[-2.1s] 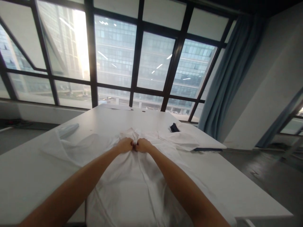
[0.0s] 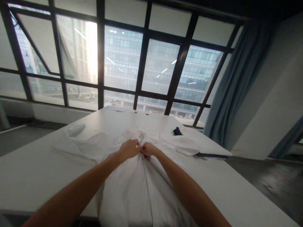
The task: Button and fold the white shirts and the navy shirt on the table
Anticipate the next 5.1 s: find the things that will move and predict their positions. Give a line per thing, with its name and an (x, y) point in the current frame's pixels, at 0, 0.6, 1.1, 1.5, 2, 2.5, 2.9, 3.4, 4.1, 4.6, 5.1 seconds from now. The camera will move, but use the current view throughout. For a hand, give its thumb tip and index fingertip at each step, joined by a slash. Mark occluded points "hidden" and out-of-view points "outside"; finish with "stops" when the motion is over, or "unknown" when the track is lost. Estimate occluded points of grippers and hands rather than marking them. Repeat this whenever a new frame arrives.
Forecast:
white long-sleeved shirt: (141, 172) (137, 172) (138, 173) (137, 171) (137, 171) (138, 173) (138, 169) (138, 166) (137, 164) stops
left hand: (139, 146)/(138, 144) (139, 144)/(136, 150) (137, 145)/(136, 149) (137, 146)/(135, 150) (138, 147)/(135, 150) (137, 145)/(137, 147) (132, 138)/(131, 141) (139, 156)/(136, 153) (138, 148)/(138, 150) stops
right hand: (140, 152)/(142, 154) (139, 147)/(138, 150) (140, 146)/(139, 150) (140, 147)/(139, 149) (141, 146)/(140, 149) (141, 146)/(140, 149) (148, 141)/(149, 145) (143, 156)/(144, 157) (141, 149)/(140, 151) (141, 150)/(142, 153) (141, 150)/(142, 153)

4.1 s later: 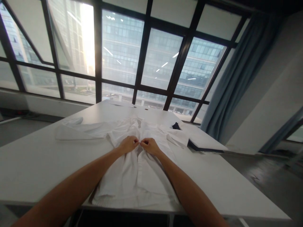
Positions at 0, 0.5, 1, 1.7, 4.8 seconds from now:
white long-sleeved shirt: (137, 158) (138, 158) (138, 157) (138, 154) (88, 131)
white short-sleeved shirt: (201, 138) (201, 138) (201, 138) (201, 138) (148, 127)
left hand: (139, 143)/(138, 144) (138, 143)/(138, 145) (138, 144)/(137, 145) (132, 139)/(134, 140) unknown
right hand: (141, 143)/(140, 145) (141, 144)/(142, 148) (142, 144)/(142, 148) (148, 138)/(149, 143) (142, 141)/(141, 142)

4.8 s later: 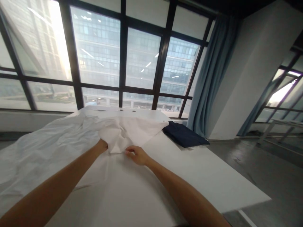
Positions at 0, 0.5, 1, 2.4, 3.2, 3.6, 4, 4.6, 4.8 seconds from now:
white short-sleeved shirt: (130, 134) (133, 156) (136, 179) (131, 173) (138, 159) (139, 161) (134, 159) (129, 147) (132, 141)

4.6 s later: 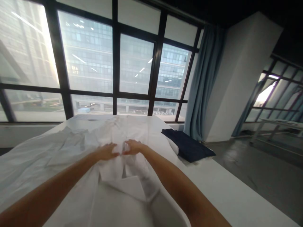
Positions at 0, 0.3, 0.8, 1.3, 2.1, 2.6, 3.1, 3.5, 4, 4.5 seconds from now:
white short-sleeved shirt: (125, 170) (128, 161) (129, 193) (132, 193) (132, 189) (131, 186) (132, 187) (134, 188) (133, 201) (135, 202)
left hand: (118, 150)/(117, 144) (108, 165)/(111, 157) (124, 190)/(125, 174) (123, 172)/(124, 177) (126, 164)/(128, 166) (126, 162)/(126, 165) (130, 162)/(131, 163) (125, 159)/(127, 160) (128, 172)/(126, 171) (132, 183)/(132, 183)
right hand: (122, 151)/(124, 140) (139, 159)/(144, 149) (140, 185)/(142, 172) (168, 134)/(168, 130) (131, 162)/(134, 160) unknown

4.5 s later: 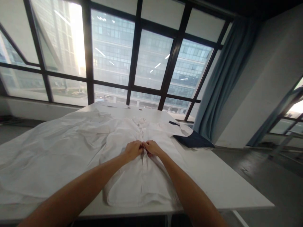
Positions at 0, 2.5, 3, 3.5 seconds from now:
white short-sleeved shirt: (142, 159) (103, 132) (116, 130) (112, 124)
left hand: (141, 147)/(141, 148) (89, 132)/(86, 124) (104, 124)/(104, 126) (92, 112)/(90, 111)
right hand: (144, 143)/(146, 150) (117, 131)/(121, 126) (140, 127)/(141, 126) (131, 119)/(131, 118)

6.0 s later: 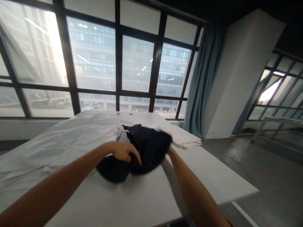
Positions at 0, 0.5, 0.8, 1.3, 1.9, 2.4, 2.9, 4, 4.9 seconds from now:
navy shirt: (140, 150) (139, 182) (141, 175) (139, 175) (130, 174) (128, 173) (127, 163) (125, 154) (127, 152)
left hand: (130, 158)/(139, 158) (137, 164)/(140, 152) (123, 157)/(134, 148) (125, 153)/(122, 146) (103, 134)/(108, 131) (114, 135)/(111, 139) (123, 131)/(120, 133) (124, 142)/(125, 138) (126, 129)/(125, 134)
right hand: (158, 133)/(155, 137) (139, 146)/(140, 140) (162, 147)/(163, 147) (162, 144)/(161, 142) (151, 154)/(150, 145) (140, 140)/(146, 140) (134, 133)/(137, 134) (128, 143)/(128, 138) (129, 131)/(128, 132)

